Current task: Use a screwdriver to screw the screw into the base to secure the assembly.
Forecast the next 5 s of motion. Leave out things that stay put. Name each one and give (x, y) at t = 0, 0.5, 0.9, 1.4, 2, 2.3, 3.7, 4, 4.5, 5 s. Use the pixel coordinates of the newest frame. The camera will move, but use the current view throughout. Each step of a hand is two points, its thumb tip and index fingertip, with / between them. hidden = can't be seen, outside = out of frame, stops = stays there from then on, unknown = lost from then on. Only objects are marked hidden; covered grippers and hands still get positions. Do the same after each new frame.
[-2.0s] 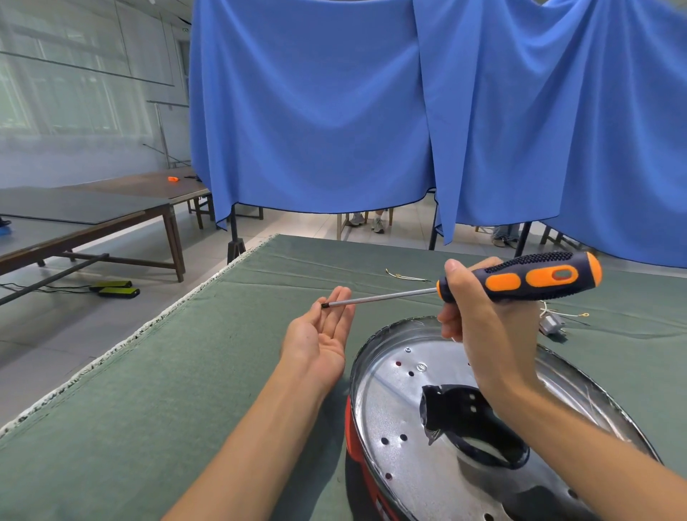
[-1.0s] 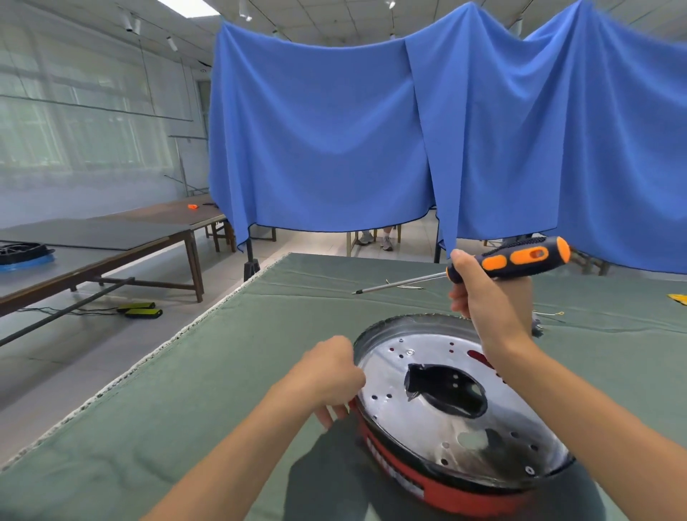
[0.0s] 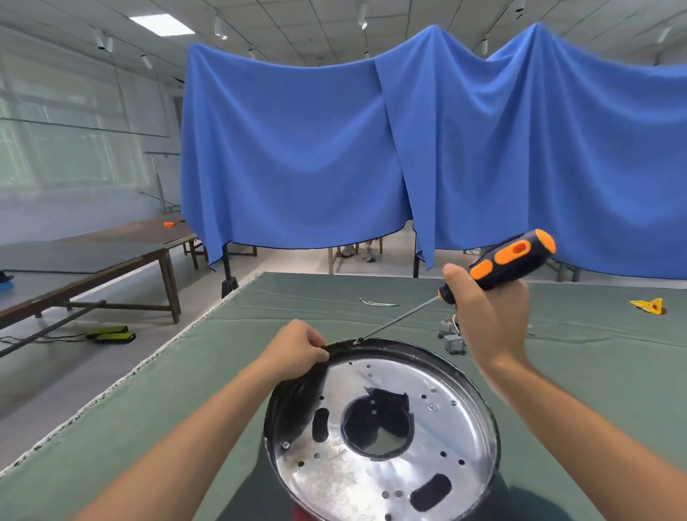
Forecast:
black and orange screwdriver: (449, 291) (416, 281) (397, 260) (377, 244) (366, 239) (362, 242) (373, 253) (377, 250) (378, 251) (382, 246)
round metal base with red ring: (381, 433) (381, 421) (361, 393) (345, 343) (347, 346) (350, 350) (347, 356) stops
small dark screw: (357, 342) (353, 347) (323, 322) (287, 293) (274, 286) (275, 289) (290, 303) (291, 301) stops
left hand: (324, 353)/(326, 358) (323, 367)/(325, 374) (294, 340)/(301, 341) (280, 328)/(283, 296) (285, 335)/(285, 292) (286, 326)/(291, 297) (281, 301)/(312, 309) (290, 314)/(308, 316) (283, 304)/(311, 313) (279, 310)/(303, 312)
right hand: (449, 270)/(462, 294) (418, 264)/(436, 277) (397, 240)/(414, 256) (380, 217)/(379, 238) (370, 210)/(372, 234) (365, 214)/(366, 233) (374, 226)/(380, 244) (378, 223)/(386, 240) (380, 222)/(388, 242) (384, 219)/(390, 235)

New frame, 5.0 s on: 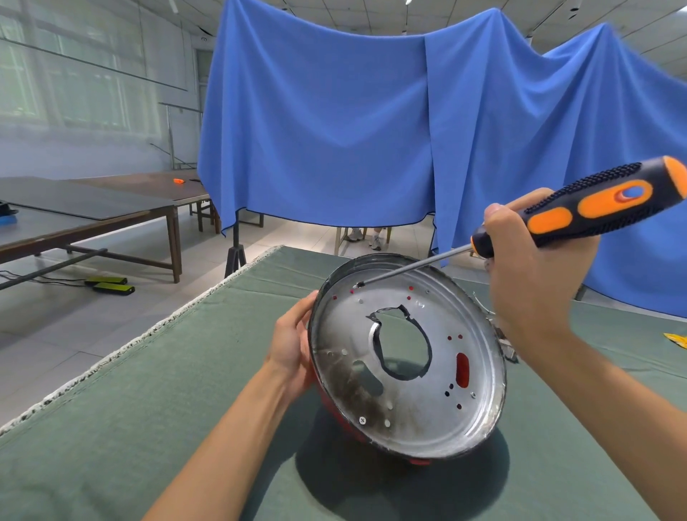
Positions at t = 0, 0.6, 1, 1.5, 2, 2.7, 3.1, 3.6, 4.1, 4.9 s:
black and orange screwdriver: (483, 243) (447, 278) (444, 263) (424, 254) (432, 254) (447, 246) (450, 253) (447, 251) (422, 212) (373, 188)
round metal base with red ring: (406, 357) (391, 360) (439, 366) (446, 373) (451, 374) (406, 348) (413, 347) (415, 348) (418, 347) (426, 364)
small dark screw: (357, 285) (382, 245) (423, 194) (396, 201) (400, 197) (363, 257) (338, 298) (332, 302) (333, 301) (343, 316)
left hand: (325, 294)/(349, 300) (321, 326)/(336, 336) (351, 328)/(378, 303) (360, 319)/(382, 312) (361, 300)/(389, 319) (328, 301)/(348, 307) (332, 300)/(359, 309) (336, 297)/(359, 306) (339, 297)/(364, 305) (353, 308)/(371, 322)
right hand: (492, 212)/(499, 231) (430, 281)/(444, 256) (418, 277)/(430, 237) (398, 258)/(405, 238) (409, 252)/(414, 233) (422, 238)/(437, 233) (425, 253)/(421, 258) (428, 247)/(423, 257) (399, 222)/(407, 239) (351, 188)/(381, 209)

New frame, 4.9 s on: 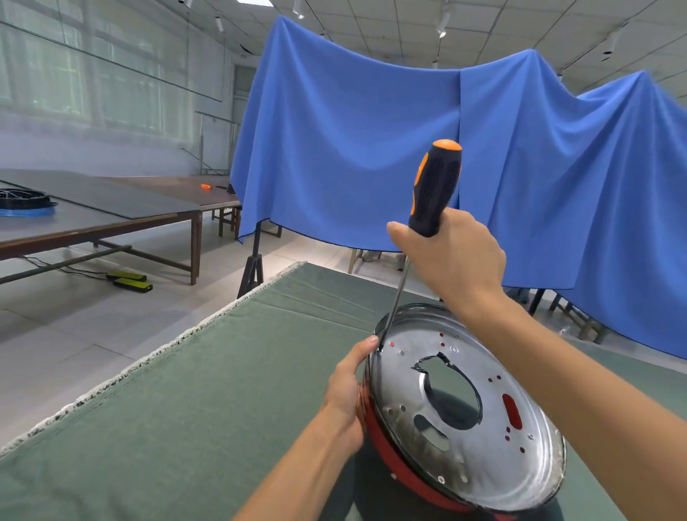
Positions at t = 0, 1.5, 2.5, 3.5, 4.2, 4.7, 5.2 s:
black and orange screwdriver: (422, 226) (422, 267) (426, 284) (418, 287) (425, 288) (417, 287) (412, 287)
round metal base with red ring: (459, 408) (467, 441) stops
left hand: (386, 341)/(403, 357) (399, 356)/(403, 355) (396, 355)/(405, 362) (397, 361)/(401, 369) stops
right hand: (399, 223)/(428, 247) (396, 268)/(401, 280) (410, 258)/(423, 261) (407, 260)/(415, 253) (400, 261)/(433, 254) (394, 257)/(418, 252) (397, 259)/(409, 252)

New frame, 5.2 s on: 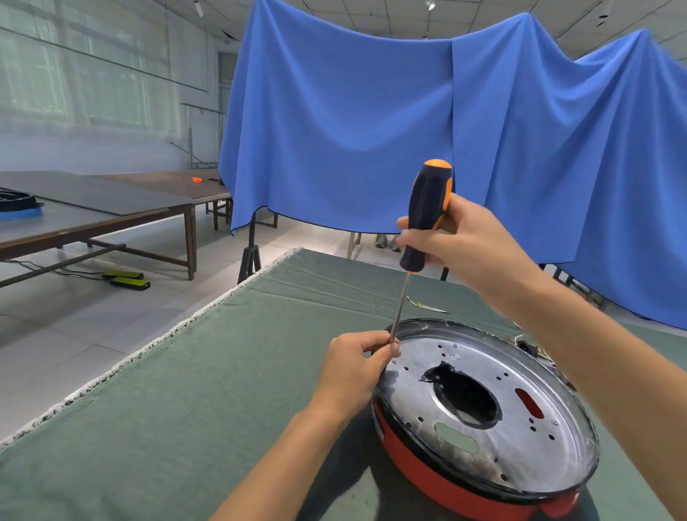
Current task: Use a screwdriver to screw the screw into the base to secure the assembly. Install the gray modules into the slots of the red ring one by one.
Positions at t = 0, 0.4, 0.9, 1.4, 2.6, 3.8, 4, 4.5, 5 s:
black and orange screwdriver: (412, 260) (410, 258) (408, 258) (411, 260) (456, 191) (328, 341) (295, 387) (288, 397) (288, 397)
round metal base with red ring: (480, 415) (479, 415) (479, 417) (479, 417) (477, 420) (482, 420) (472, 404) (437, 310) (454, 362)
left hand: (395, 344)/(407, 351) (394, 343)/(404, 348) (393, 345)/(403, 345) (394, 347)/(402, 349) (389, 349)/(399, 337) (317, 367)/(308, 352) (328, 364)/(317, 351) (338, 309)/(346, 317) (375, 314)/(394, 321)
right hand: (395, 231)/(407, 223) (387, 228)/(411, 219) (392, 237)/(400, 231) (392, 237)/(404, 239) (449, 152)/(448, 161) (378, 358)/(392, 366) (412, 298)/(428, 317) (543, 287)/(550, 302) (516, 387)/(501, 371)

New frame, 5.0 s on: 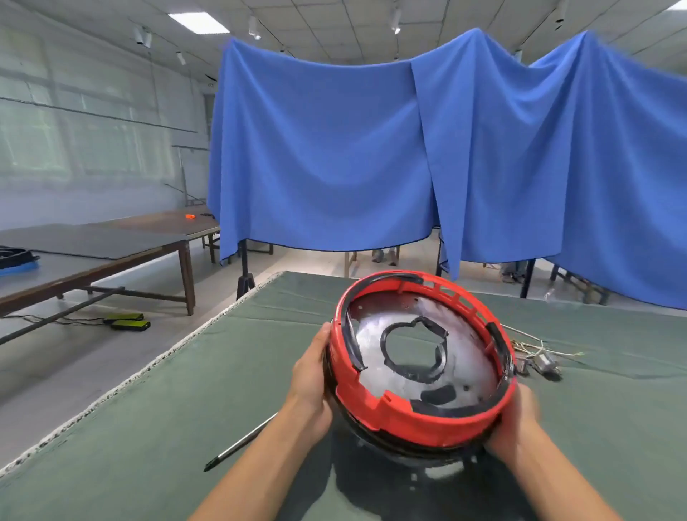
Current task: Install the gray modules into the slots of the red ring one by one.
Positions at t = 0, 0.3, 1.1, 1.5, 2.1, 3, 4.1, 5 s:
round metal base with red ring: (419, 363) (424, 357) (386, 324) (408, 334) (423, 348) (445, 365) (411, 350) (423, 351)
left hand: (334, 324)/(356, 330) (342, 329)/(382, 335) (339, 321)/(345, 308) (331, 318)/(368, 329) (379, 357)/(400, 354) (399, 377)/(395, 325) (359, 375)/(383, 320) (396, 400)/(415, 336)
right hand: (482, 381)/(470, 368) (487, 385)/(474, 370) (467, 341)/(447, 355) (480, 344)/(484, 342) (505, 334)/(470, 367) (507, 342)/(480, 365) (528, 380)/(531, 388) (514, 340)/(520, 348)

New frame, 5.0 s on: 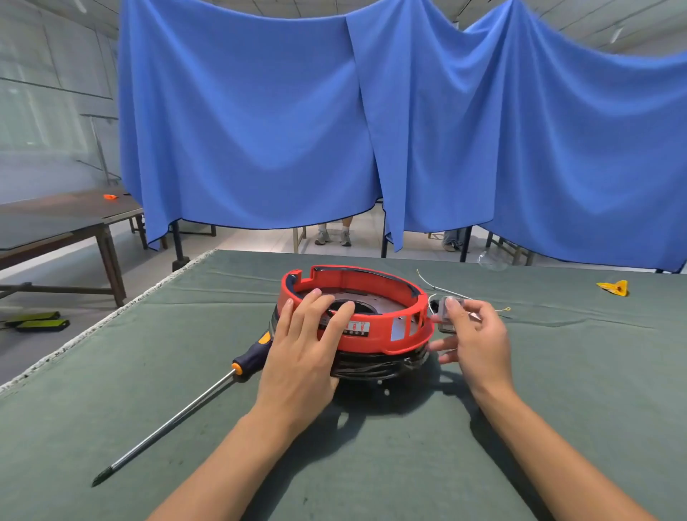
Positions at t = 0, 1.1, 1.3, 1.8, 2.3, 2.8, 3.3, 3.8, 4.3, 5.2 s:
round metal base with red ring: (354, 320) (374, 322) (373, 324) (374, 323) (375, 323) (373, 324) (369, 329) (370, 328) (369, 326) (361, 323)
gray square module: (449, 312) (451, 320) (422, 323) (407, 343) (389, 353) (401, 351) (425, 349) (397, 353) (393, 355) (397, 348)
left hand: (330, 375)/(346, 305) (359, 378)/(370, 315) (310, 350)/(310, 301) (354, 362)/(362, 312) (350, 365)/(359, 314) (346, 364)/(359, 313) (344, 331)/(339, 331) (355, 326)/(373, 330) (388, 346)/(383, 335) (393, 342)/(383, 327)
right hand: (446, 300)/(451, 308) (446, 308)/(447, 317) (415, 315)/(419, 319) (412, 333)/(409, 348) (393, 336)/(389, 345) (409, 332)/(402, 347) (428, 336)/(411, 346) (403, 334)/(394, 334) (396, 345)/(392, 343) (399, 341)/(403, 347)

